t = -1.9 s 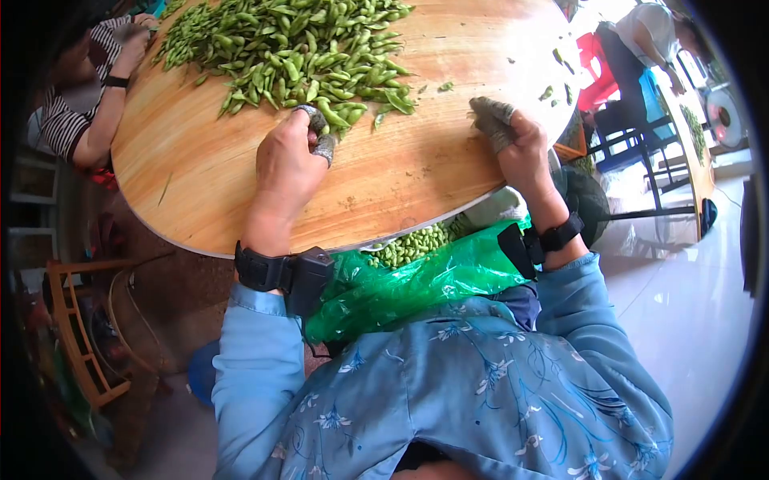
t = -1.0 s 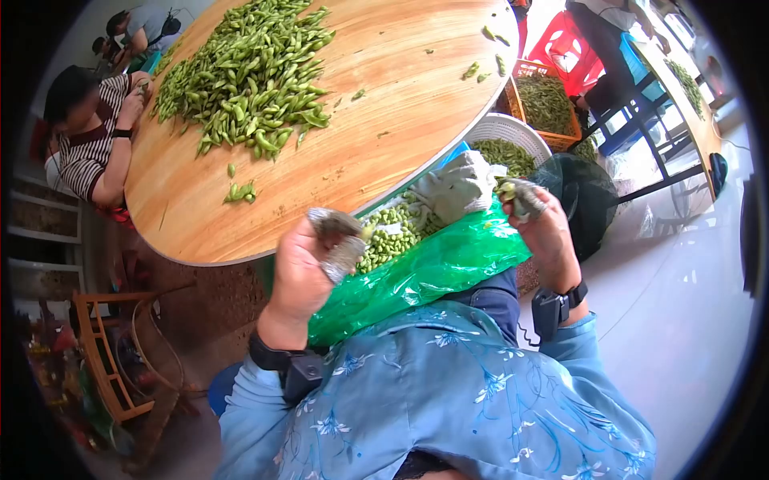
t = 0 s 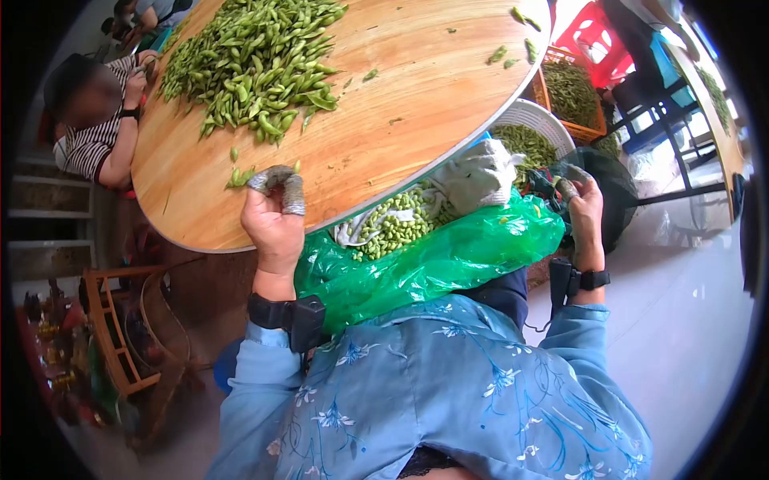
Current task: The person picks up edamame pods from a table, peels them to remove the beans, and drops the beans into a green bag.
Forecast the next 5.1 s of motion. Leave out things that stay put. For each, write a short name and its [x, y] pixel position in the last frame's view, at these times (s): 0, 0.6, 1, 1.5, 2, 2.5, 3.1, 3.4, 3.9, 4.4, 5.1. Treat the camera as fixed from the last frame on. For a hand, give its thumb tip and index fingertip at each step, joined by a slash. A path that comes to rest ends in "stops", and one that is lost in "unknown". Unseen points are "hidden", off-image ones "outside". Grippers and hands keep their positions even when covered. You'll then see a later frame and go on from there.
green edamame pod: [297, 168] [300, 164] [346, 203] [352, 221] [352, 227] [359, 226] [364, 229] [366, 235] [362, 230] [358, 230] [378, 221]
left hand: [297, 182]/[285, 170] [302, 181]/[291, 169] [335, 215]/[314, 192] [348, 243]/[350, 214] [335, 252]/[333, 237] [332, 256]/[332, 241] [338, 254]/[335, 251] [357, 252]/[358, 242] [349, 241]/[347, 224] [354, 240]/[359, 232] [347, 241]/[352, 219]
right hand: [560, 181]/[568, 168] [561, 168]/[552, 157] [406, 213]/[385, 184] [362, 235]/[352, 213] [370, 231]/[363, 225] [370, 228]/[366, 228] [377, 228]/[372, 228] [378, 232]/[371, 226] [377, 234]/[372, 229] [372, 248]/[377, 244] [425, 183]/[389, 217]

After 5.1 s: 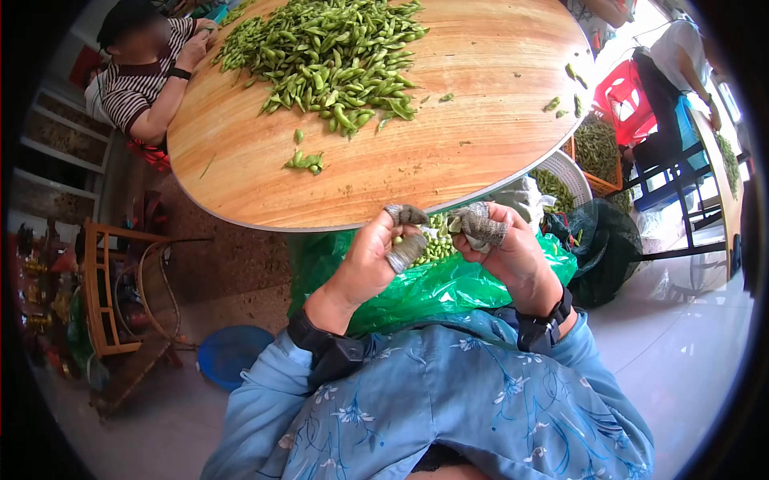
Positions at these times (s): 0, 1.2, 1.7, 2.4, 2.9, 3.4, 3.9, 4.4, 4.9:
green edamame pod: [452, 223] [441, 221] [443, 224] [440, 220] [445, 218] [443, 217] [441, 225] [427, 235] [424, 237]
left hand: [417, 237]/[423, 219] [428, 239]/[428, 222] [424, 249]/[425, 230] [422, 243]/[425, 225] [423, 249]/[422, 244] [423, 243]/[418, 238] [429, 241]/[429, 233] [414, 232]/[422, 231] [417, 236]/[425, 227]
right hand: [498, 198]/[462, 222] [462, 230]/[452, 226] [453, 235]/[443, 226] [450, 237]/[442, 231] [452, 235]/[443, 230] [448, 232]/[440, 227] [450, 239]/[445, 232] [444, 258]/[447, 244] [437, 252]/[436, 240]

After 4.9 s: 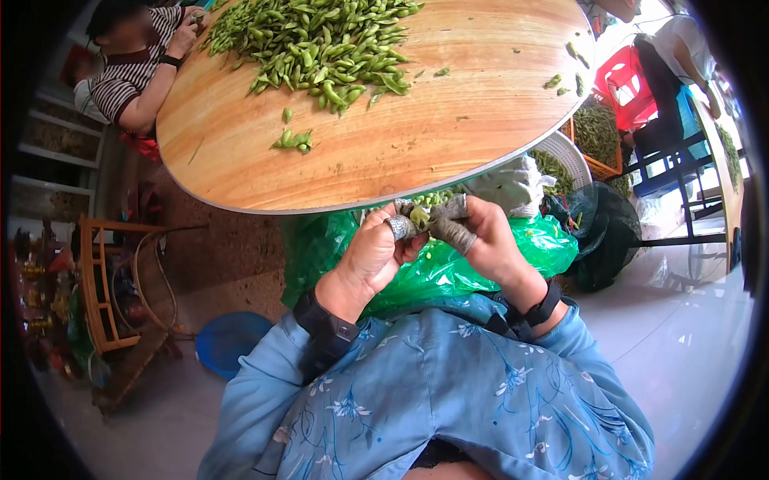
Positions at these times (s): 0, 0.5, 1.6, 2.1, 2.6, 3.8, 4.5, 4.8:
green edamame pod: [419, 217] [423, 220] [437, 219] [434, 220] [431, 222] [420, 220] [582, 215] [580, 214]
left hand: [411, 216]/[420, 206] [423, 225]/[427, 214] [427, 239]/[420, 217] [424, 245]/[427, 213] [431, 244]/[431, 212] [421, 236]/[422, 214] [351, 175]/[359, 159] [321, 101]/[324, 91]
right hand: [433, 233]/[432, 220] [438, 241]/[434, 229] [449, 232]/[440, 227] [447, 234]/[443, 237] [447, 234]/[439, 240] [431, 236]/[430, 226] [592, 198]/[588, 202] [583, 203]/[577, 200]

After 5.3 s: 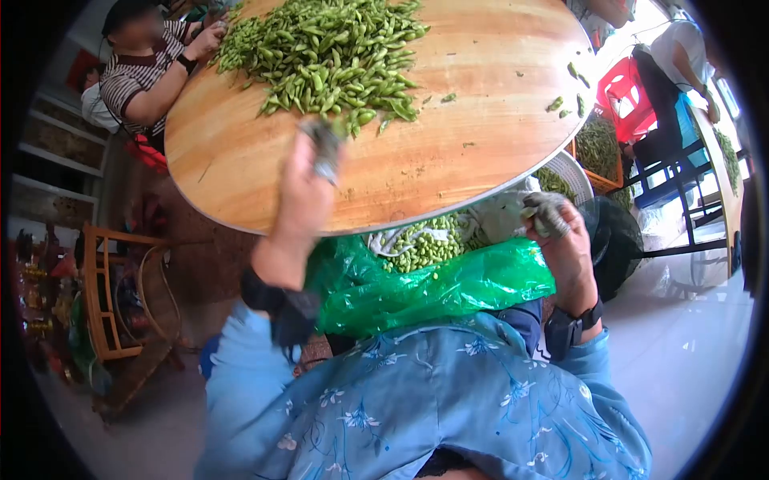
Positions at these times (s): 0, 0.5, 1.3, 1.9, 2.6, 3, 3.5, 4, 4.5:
plump green edamame pod: [339, 126] [441, 226] [436, 235] [433, 239] [426, 244] [431, 240] [428, 245] hidden hidden
left hand: [331, 145]/[336, 134] [422, 253]/[423, 237] [422, 251]/[424, 238] [422, 239]/[430, 241] [414, 239]/[427, 246] [423, 245]/[432, 240] [417, 258]/[432, 237] [336, 149]/[325, 139] [328, 129]/[322, 128]
right hand: [546, 208]/[534, 197] [464, 236]/[452, 234] [449, 238]/[444, 234] [451, 238]/[443, 233] [444, 246]/[436, 241] [434, 244]/[429, 238] [439, 243]/[437, 241] [573, 219]/[568, 217] [426, 246]/[428, 245]

